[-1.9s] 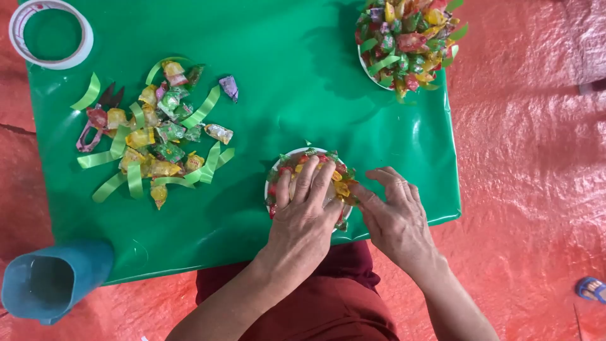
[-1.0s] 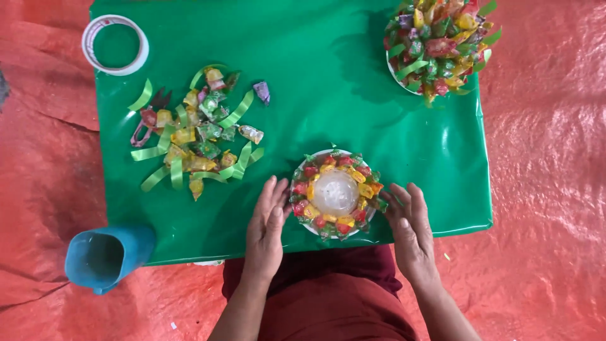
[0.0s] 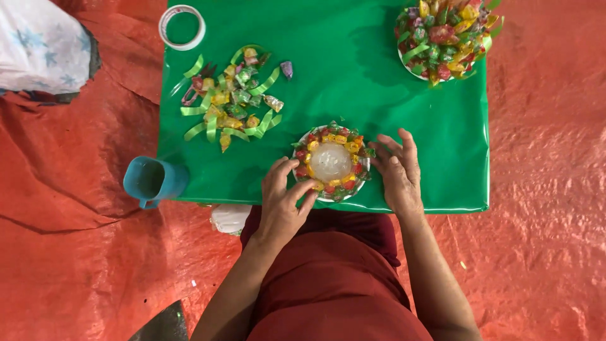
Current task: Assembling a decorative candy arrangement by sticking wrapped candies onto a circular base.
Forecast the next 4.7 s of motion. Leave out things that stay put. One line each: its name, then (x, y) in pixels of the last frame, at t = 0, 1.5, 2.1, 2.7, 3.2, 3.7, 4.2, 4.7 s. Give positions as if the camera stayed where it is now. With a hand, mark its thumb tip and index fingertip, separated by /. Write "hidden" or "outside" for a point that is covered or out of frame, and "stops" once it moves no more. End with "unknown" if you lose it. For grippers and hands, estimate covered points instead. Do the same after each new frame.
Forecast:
round white base with candy rings and clear center: (330, 163) (326, 147) (326, 149) (332, 147) stops
green wrapped candy: (241, 97) (241, 97) (241, 97) (241, 97) (241, 97) (241, 97) (245, 107) (251, 119)
left hand: (318, 190)/(316, 182) (300, 158)/(300, 150) (305, 148)/(299, 151) (274, 160)/(269, 145) (236, 158)/(230, 142) (241, 151)/(234, 135) (249, 103)/(247, 87) (257, 122)/(246, 112)
right hand: (395, 161)/(405, 131) (387, 164)/(400, 135) (385, 168)/(397, 139) (406, 170)/(422, 145) (443, 178)/(443, 155) (442, 174)/(437, 156) (452, 179)/(447, 160) (452, 174)/(447, 157)

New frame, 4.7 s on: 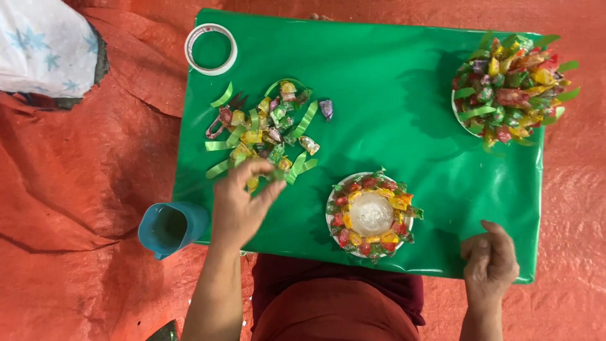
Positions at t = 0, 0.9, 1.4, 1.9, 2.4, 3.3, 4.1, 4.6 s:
round white base with candy rings and clear center: (370, 215) (360, 208) (361, 213) (360, 212) (376, 218) stops
green wrapped candy: (276, 175) (366, 202) (357, 190) (365, 192) (373, 195) stops
green wrapped candy: (276, 153) (276, 153) (276, 153) (276, 153) (276, 153) (285, 190) (357, 196) (396, 200)
left hand: (286, 185)/(274, 172) (349, 195)/(348, 182) (354, 185)/(353, 181) (356, 186)/(354, 182) (320, 196)/(321, 186) (276, 195)/(281, 179) (377, 262)/(381, 240) (386, 193)/(398, 182)
right hand: (487, 241)/(484, 224) (375, 201)/(377, 200) (357, 189)/(360, 190) (355, 184)/(359, 181) (463, 230)/(465, 211) (495, 257)/(490, 248) (423, 261)/(419, 250) (400, 205)/(402, 196)

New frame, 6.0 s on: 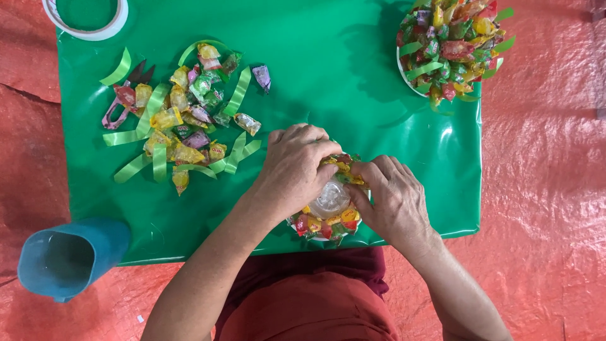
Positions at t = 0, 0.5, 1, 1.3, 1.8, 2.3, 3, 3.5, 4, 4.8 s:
green wrapped candy: (343, 178) (344, 178) (340, 172) (338, 173) (339, 171) (348, 165) stops
green wrapped candy: (201, 87) (201, 87) (201, 87) (201, 87) (201, 87) (201, 87) (201, 87) (201, 87) (260, 158) (355, 272)
left hand: (334, 166)/(338, 152) (332, 165)/(336, 152) (331, 166)/(336, 151) (333, 167)/(333, 151) (332, 171)/(333, 151) (312, 169)/(319, 151) (287, 201)/(287, 178) (211, 130)/(210, 124) (212, 101)/(204, 91) (353, 279)/(353, 261)
right hand: (345, 185)/(353, 170) (356, 177)/(354, 174) (352, 165)/(356, 164) (350, 162)/(356, 173) (346, 156)/(353, 164) (358, 172)/(356, 157) (344, 173)/(350, 159) (390, 172)/(388, 143) (434, 218)/(434, 204) (354, 273)/(360, 266)

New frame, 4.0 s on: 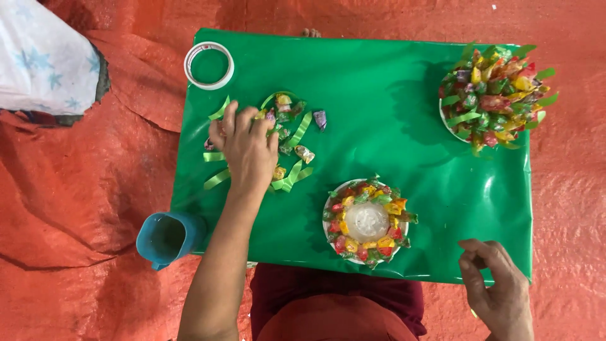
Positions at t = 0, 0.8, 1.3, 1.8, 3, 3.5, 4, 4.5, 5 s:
round white base with candy rings and clear center: (365, 222) (365, 222) (365, 222) (363, 218) (352, 223) (353, 224) (363, 228) stops
green wrapped candy: (302, 182) (366, 289) (408, 262) (409, 260) (378, 208) (375, 207) (388, 214) stops
green wrapped candy: (285, 149) (285, 149) (285, 149) (285, 149) (285, 149) (285, 149) (285, 149) (285, 149) (288, 182)
left hand: (274, 135)/(269, 127) (369, 300)/(369, 280) (399, 208)/(393, 199) (384, 203)/(382, 201) (375, 199)/(374, 194) (370, 198)/(375, 189) (365, 196)/(368, 180) (284, 237)/(285, 224) (286, 159)/(284, 156)
right hand: (464, 264)/(463, 248) (371, 297)/(378, 290) (421, 269)/(425, 270) (423, 265)/(428, 267) (388, 207)/(390, 211) (381, 202)/(386, 206) (395, 206)/(400, 201) (460, 248)/(461, 232) (461, 242)/(465, 229)

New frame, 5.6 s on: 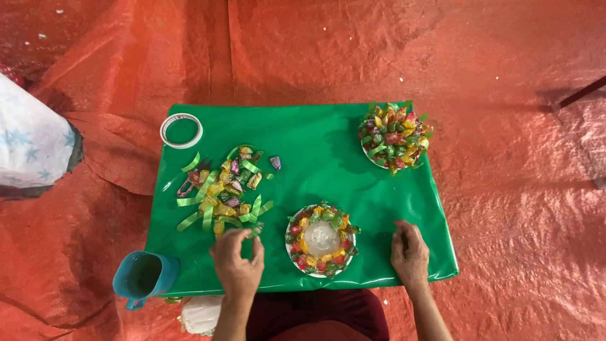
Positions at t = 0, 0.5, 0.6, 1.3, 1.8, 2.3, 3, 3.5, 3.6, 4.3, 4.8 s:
green wrapped candy: (255, 231) (263, 230) (262, 230) (318, 273) (366, 243) (332, 225) stops
left hand: (256, 238)/(249, 230) (262, 239)/(254, 231) (261, 238)/(253, 232) (315, 277)/(313, 275) (279, 241)/(272, 224) (278, 232)/(269, 211) (320, 240)/(323, 231) (325, 235)/(325, 229) stops
right hand: (397, 235)/(396, 223) (406, 234)/(405, 223) (409, 237)/(407, 227) (330, 280)/(331, 273) (380, 245)/(380, 248) (340, 225)/(342, 230) (345, 226)/(345, 225) (341, 224)/(345, 230) stops

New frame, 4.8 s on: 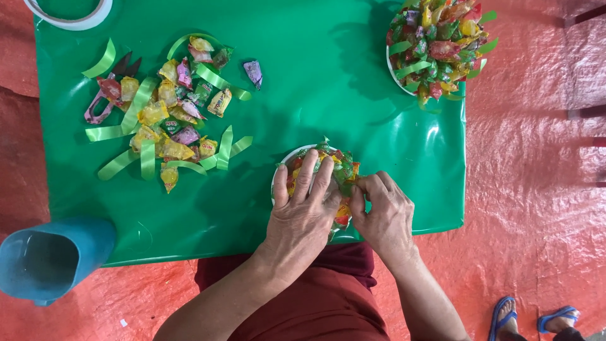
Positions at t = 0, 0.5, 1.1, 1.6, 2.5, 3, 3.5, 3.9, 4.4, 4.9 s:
green wrapped candy: (347, 189) (346, 188) (350, 204) (351, 203) (344, 199) hidden hidden hidden hidden hidden
left hand: (331, 201)/(332, 193) (330, 202)/(330, 197) (303, 203)/(312, 202) (336, 200)/(340, 199) (337, 191)/(341, 189) (335, 190)/(340, 192) (339, 183)/(342, 186) (337, 185)/(342, 189) (334, 181)/(340, 183) (333, 181)/(342, 176)
right hand: (356, 185)/(360, 195) (351, 187)/(357, 192) (361, 219)/(367, 208) (360, 205)/(362, 209) (349, 194)/(346, 185) (344, 197)/(343, 185) (345, 198)/(346, 185) (345, 196)/(345, 185) (346, 196)/(346, 182) (353, 201)/(351, 182)

